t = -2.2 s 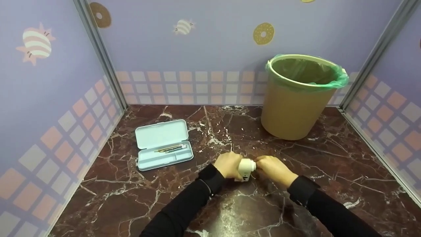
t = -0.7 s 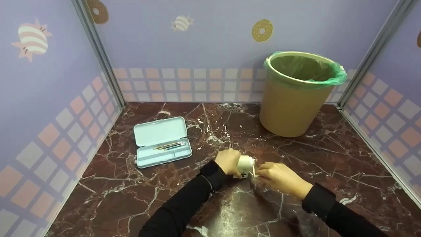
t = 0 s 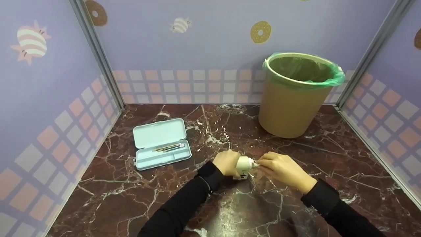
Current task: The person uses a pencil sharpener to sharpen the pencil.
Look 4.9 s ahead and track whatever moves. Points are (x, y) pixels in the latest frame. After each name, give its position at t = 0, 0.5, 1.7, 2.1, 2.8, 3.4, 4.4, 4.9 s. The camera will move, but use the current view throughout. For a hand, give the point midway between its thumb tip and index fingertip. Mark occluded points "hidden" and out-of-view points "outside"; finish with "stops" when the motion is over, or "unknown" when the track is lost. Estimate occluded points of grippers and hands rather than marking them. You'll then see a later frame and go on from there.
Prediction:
right hand: (256, 164) (256, 157) (252, 151) (252, 152) (252, 155) (253, 171) (256, 177) (257, 167)

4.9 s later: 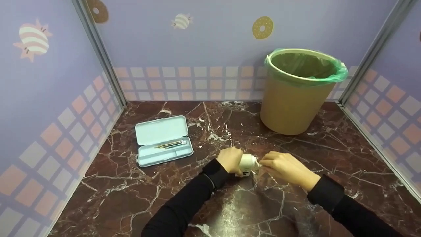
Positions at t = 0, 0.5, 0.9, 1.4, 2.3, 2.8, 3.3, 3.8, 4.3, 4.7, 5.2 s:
right hand: (259, 164) (258, 156) (257, 151) (254, 147) (256, 158) (254, 166) (254, 170) (254, 173) (258, 169) (259, 162) (257, 155)

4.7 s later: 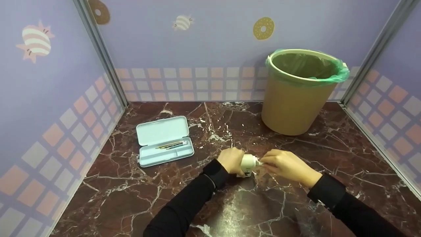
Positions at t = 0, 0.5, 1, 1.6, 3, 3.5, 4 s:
right hand: (259, 162) (258, 156) (256, 148) (254, 150) (255, 173) (256, 175) (259, 170)

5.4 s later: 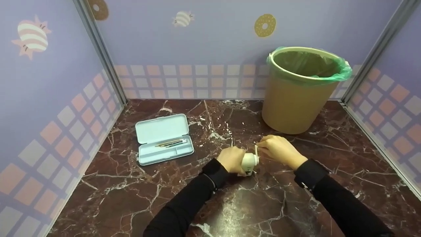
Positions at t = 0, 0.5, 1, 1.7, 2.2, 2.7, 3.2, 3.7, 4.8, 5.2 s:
right hand: (255, 145) (255, 152) (257, 162) (255, 172) (257, 173) (260, 169) (261, 159) (258, 148) (257, 163) (255, 169)

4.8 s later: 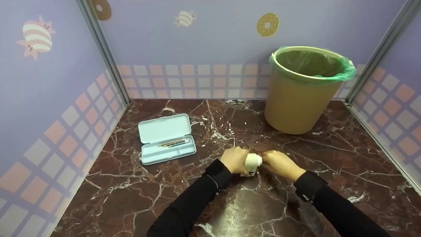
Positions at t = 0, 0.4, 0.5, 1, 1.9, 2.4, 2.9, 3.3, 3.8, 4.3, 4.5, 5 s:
right hand: (259, 163) (258, 169) (258, 170) (260, 174) (264, 163) (265, 158) (262, 149) (259, 147) (260, 157) (259, 170) (260, 173) (262, 173)

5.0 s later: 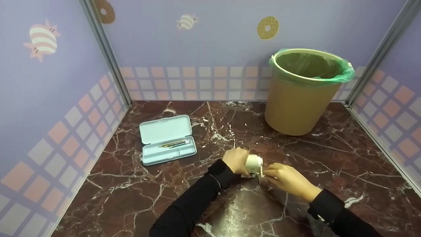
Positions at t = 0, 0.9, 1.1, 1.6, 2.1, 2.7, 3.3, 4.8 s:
right hand: (262, 174) (265, 159) (264, 156) (262, 150) (260, 148) (259, 154) (260, 172) (264, 153)

